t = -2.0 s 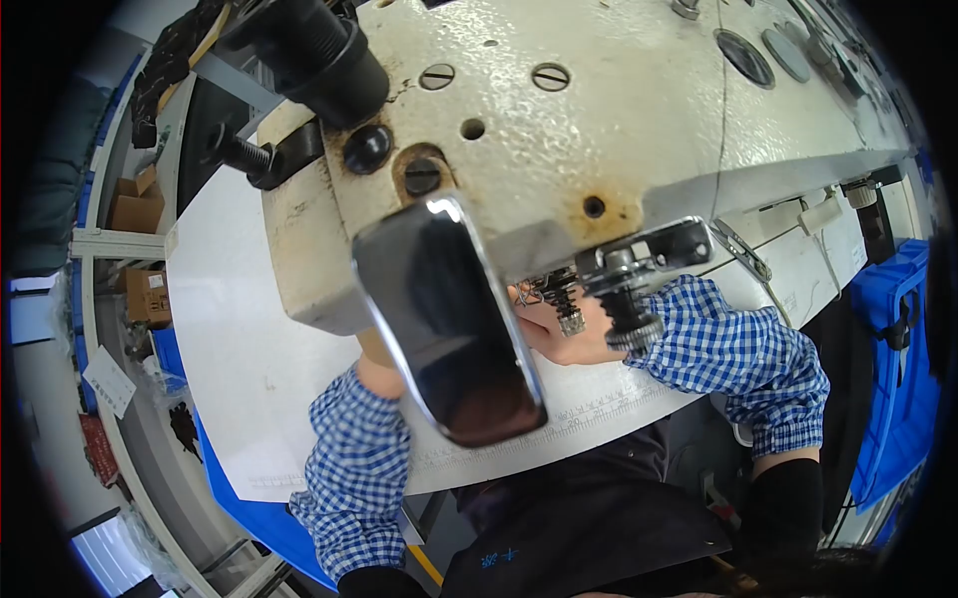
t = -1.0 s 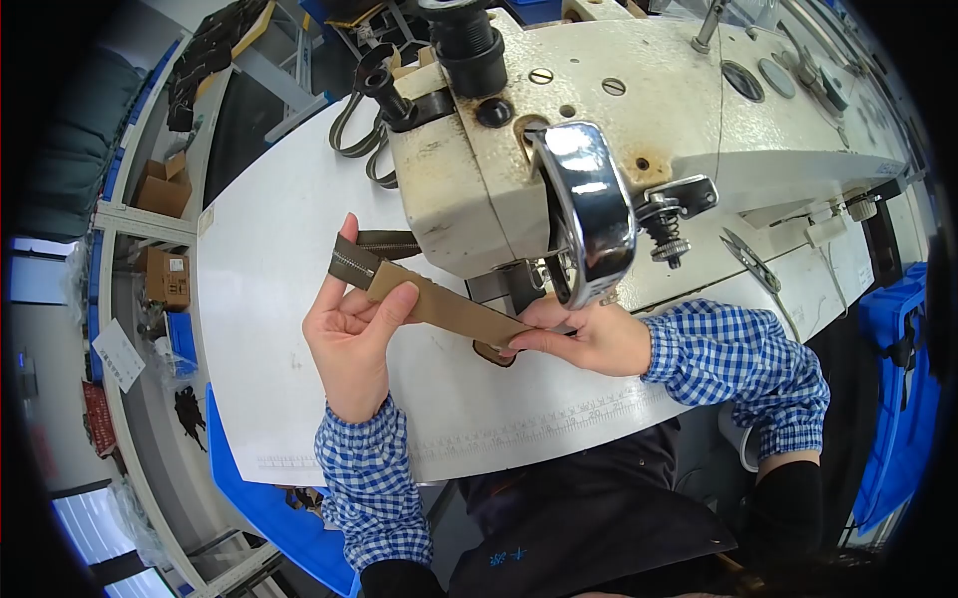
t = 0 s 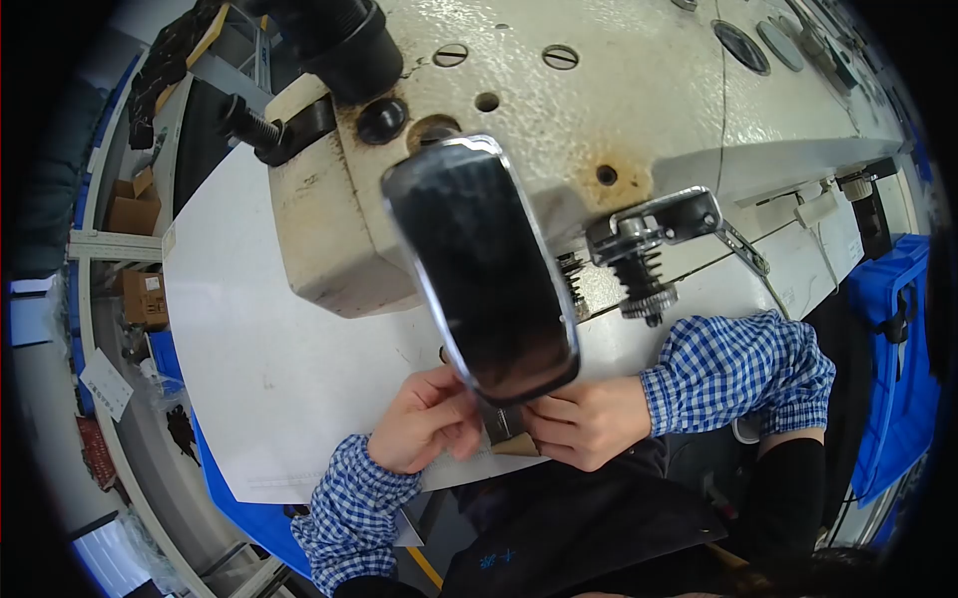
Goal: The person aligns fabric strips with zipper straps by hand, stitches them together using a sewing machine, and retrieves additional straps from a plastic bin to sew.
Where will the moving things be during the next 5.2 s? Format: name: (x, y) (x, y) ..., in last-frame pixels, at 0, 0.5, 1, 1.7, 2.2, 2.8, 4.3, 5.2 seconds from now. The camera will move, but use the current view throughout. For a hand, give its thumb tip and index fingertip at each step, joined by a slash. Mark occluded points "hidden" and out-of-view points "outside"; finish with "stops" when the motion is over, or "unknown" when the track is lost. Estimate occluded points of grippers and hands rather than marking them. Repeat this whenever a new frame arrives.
tan and dark zipper strap loop: (504, 428) (486, 420) hidden hidden (501, 387) (502, 396) hidden (444, 383)
left hand: (469, 394)/(489, 374) (517, 383)/(515, 307) (504, 352)/(488, 300) (472, 317)/(456, 262) (494, 347)/(472, 294) (494, 346)/(481, 298) (456, 284)/(459, 270) (396, 429)/(392, 395)
right hand: (562, 443)/(542, 422) (564, 445)/(543, 421) (569, 440)/(545, 409) (549, 353)/(534, 337) (568, 443)/(546, 414) (564, 431)/(544, 416) (553, 310)/(531, 289) (533, 343)/(521, 297)

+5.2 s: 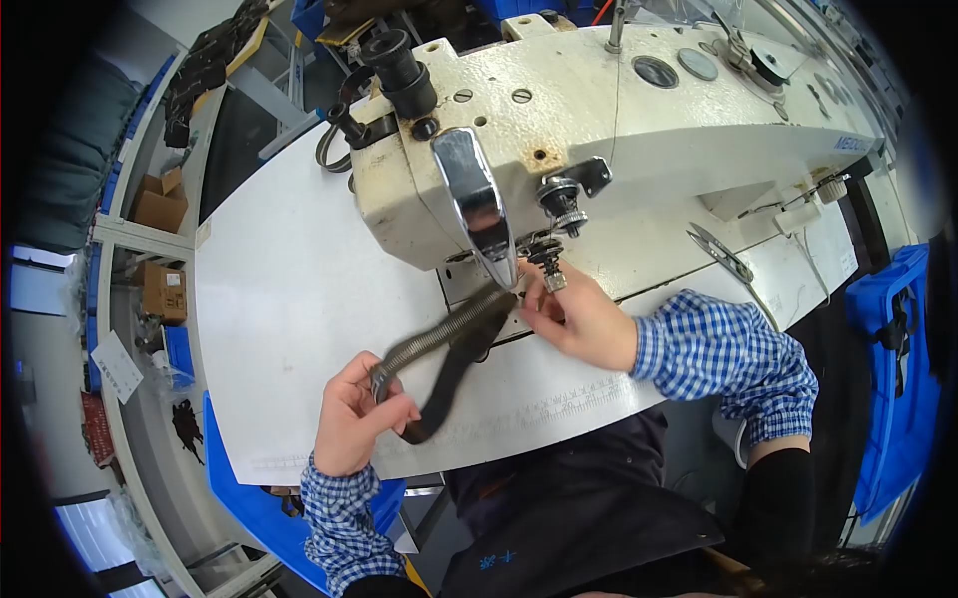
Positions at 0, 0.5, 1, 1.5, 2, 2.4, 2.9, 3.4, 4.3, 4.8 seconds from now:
tan and dark zipper strap loop: (446, 359) (463, 346) (457, 346) (456, 366) (471, 376) (485, 384) (503, 395) (509, 390) (499, 333) (494, 305)
left hand: (400, 396)/(401, 366) (419, 385)/(444, 313) (480, 322)/(478, 283) (476, 316)/(475, 283) (483, 291)/(481, 279) (492, 310)/(487, 290) (505, 340)/(492, 292) (506, 337)/(499, 288) (475, 287)/(479, 268) (486, 310)/(478, 273)
right hand: (527, 331)/(517, 290) (527, 390)/(506, 374) (532, 379)/(504, 360) (532, 374)/(508, 354) (536, 347)/(513, 324) (528, 371)/(510, 358) (527, 442)/(506, 432) (552, 418)/(538, 396) (538, 316)/(522, 295) (538, 317)/(511, 292)

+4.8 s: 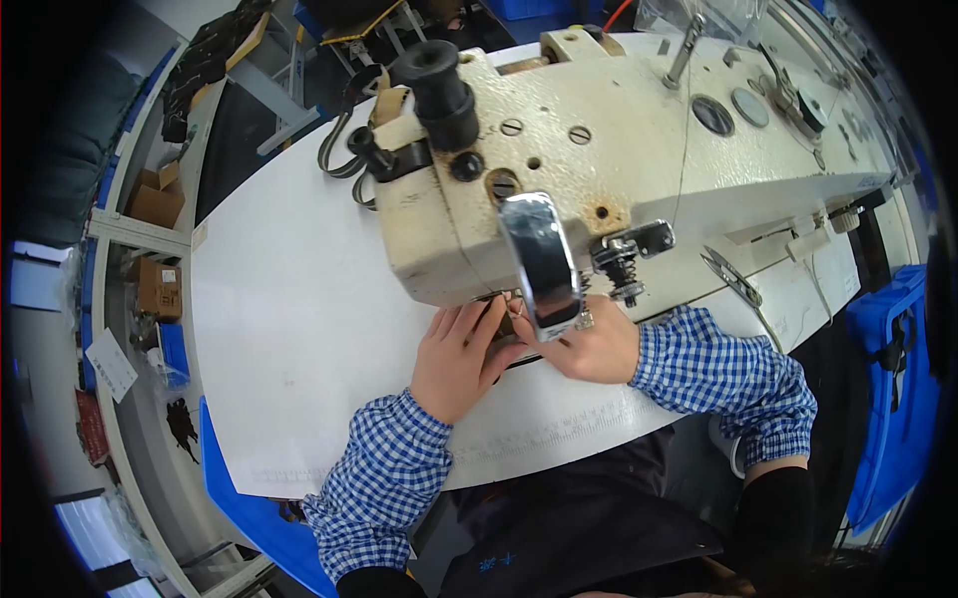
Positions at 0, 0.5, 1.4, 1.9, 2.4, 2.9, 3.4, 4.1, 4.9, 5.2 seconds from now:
tan and dark zipper strap loop: (504, 326) (430, 185) (430, 185) (430, 185) (430, 185) (430, 185) (430, 185) (430, 185) hidden hidden
bunch of zipper straps: hidden (252, 547) (281, 493) (263, 533) (222, 566) (187, 564) (166, 426) (255, 387) (281, 352) (281, 352)
tan and dark zipper strap loop: hidden hidden hidden hidden hidden hidden hidden (210, 417) (451, 519) (594, 489)
left hand: (496, 332)/(490, 295) (317, 394)/(273, 371) (301, 473)/(284, 479) (248, 548)/(226, 540) (199, 584)/(180, 574) (166, 586)/(143, 571) (133, 467)/(99, 438) (229, 418)/(195, 388) (364, 492)/(340, 451) (501, 474)/(499, 454)
right hand: (551, 341)/(525, 317) (541, 439)/(502, 424) (486, 486)/(424, 484) (488, 488)/(418, 495) (498, 490)/(420, 504) (499, 489)/(422, 504) (427, 474)/(371, 445) (232, 414)/(228, 405) (518, 572)/(507, 554) (671, 486)/(661, 469)

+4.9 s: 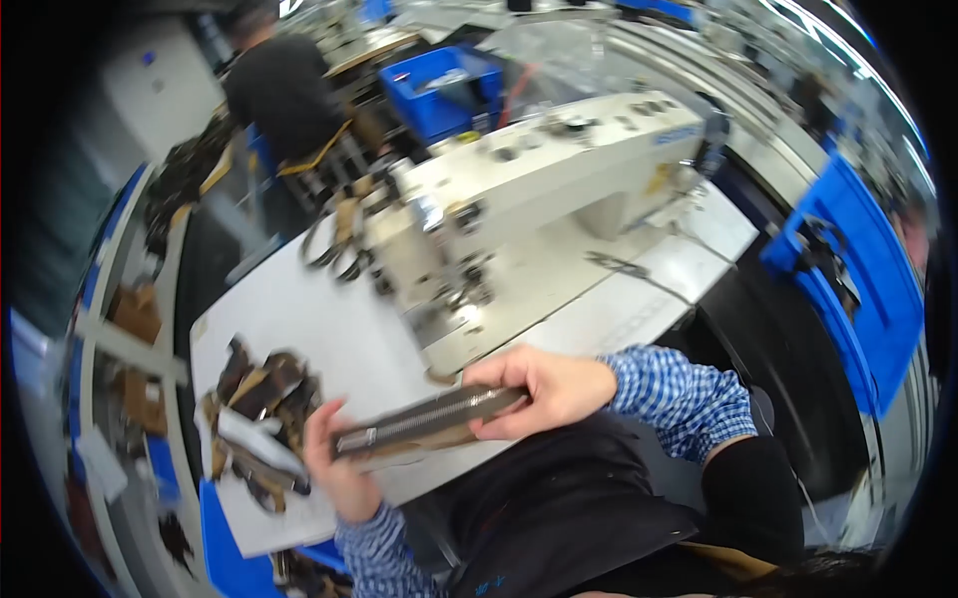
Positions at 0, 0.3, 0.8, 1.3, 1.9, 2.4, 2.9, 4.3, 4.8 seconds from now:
tan and dark zipper strap loop: (427, 423) (530, 395) (578, 359) (536, 414) (519, 417) (526, 409) (541, 423) (419, 388) (431, 392)
left hand: (363, 437)/(345, 402) (465, 416)/(458, 394) (552, 374)/(566, 381) (560, 396)/(572, 396) (530, 430)/(546, 422) (504, 492)/(530, 478) (496, 513)/(512, 485) (339, 334)/(370, 315) (424, 389)/(394, 348)
right hand: (480, 437)/(468, 426) (575, 360)/(561, 351) (579, 310)/(577, 309) (521, 404)/(530, 401) (517, 415)/(507, 419) (536, 346)/(520, 343) (543, 344)/(524, 330) (484, 446)/(464, 431) (496, 434)/(482, 437)

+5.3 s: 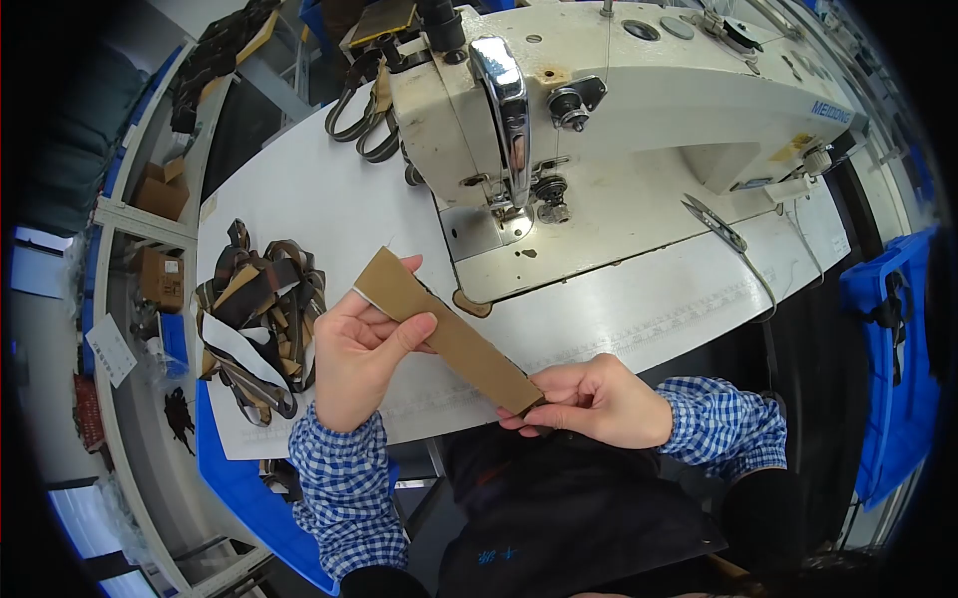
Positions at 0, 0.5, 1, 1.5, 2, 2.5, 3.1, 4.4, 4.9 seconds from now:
tan and dark zipper strap loop: (449, 335) (451, 335) (435, 325) (461, 332) (458, 325) (467, 285) (456, 283) (396, 269) (408, 231)
left hand: (429, 318)/(414, 261) (431, 316)/(398, 246) (429, 327)/(380, 234) (462, 358)/(463, 286) (480, 281)/(482, 244) (489, 249)/(481, 225) (483, 258)/(480, 235) (318, 293)/(315, 210) (382, 215)/(348, 166)
right hand: (535, 420)/(506, 406) (536, 426)/(505, 403) (512, 401)/(502, 381) (529, 337)/(510, 317) (542, 326)/(519, 297) (534, 270)/(508, 254) (526, 271)/(497, 256) (492, 288)/(477, 260) (490, 285)/(486, 279)

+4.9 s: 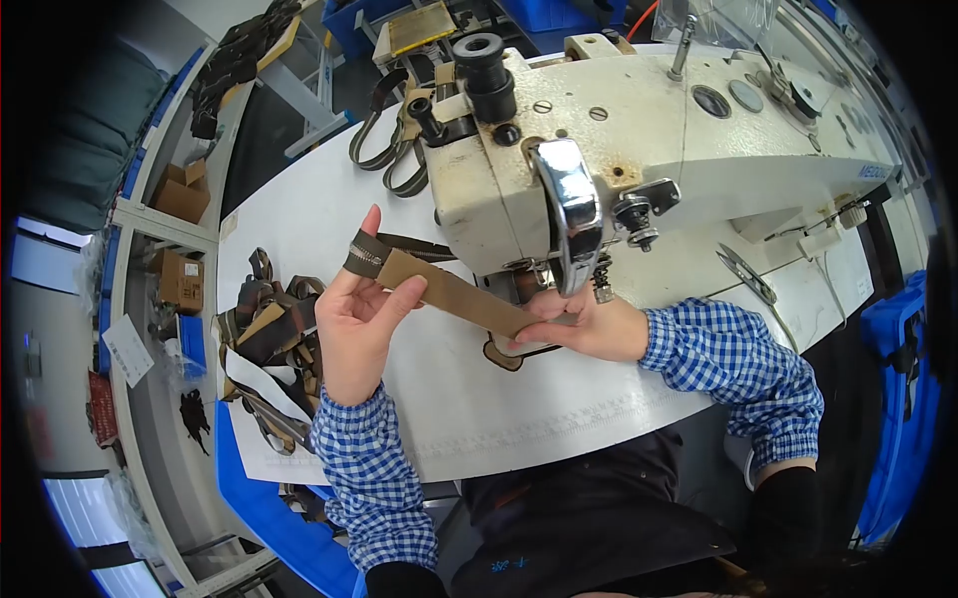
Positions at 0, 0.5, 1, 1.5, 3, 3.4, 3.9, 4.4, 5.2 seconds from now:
tan and dark zipper strap loop: (442, 292) (443, 295) (445, 297) (516, 362) (493, 329) (508, 363) (532, 407) (537, 406) (506, 319)
left hand: (416, 278)/(378, 218) (418, 282)/(380, 221) (419, 287)/(379, 223) (516, 407)/(527, 355) (512, 330)/(507, 292) (506, 322)/(508, 290) (522, 340)/(513, 304) (535, 365)/(532, 321) (490, 306)/(500, 288)
right hand: (523, 346)/(519, 337) (522, 350)/(520, 337) (525, 341)/(518, 329) (579, 431)/(564, 410) (571, 340)/(547, 325) (578, 409)/(560, 384) (582, 421)/(569, 393) (582, 423)/(571, 396) (575, 336)/(555, 313)

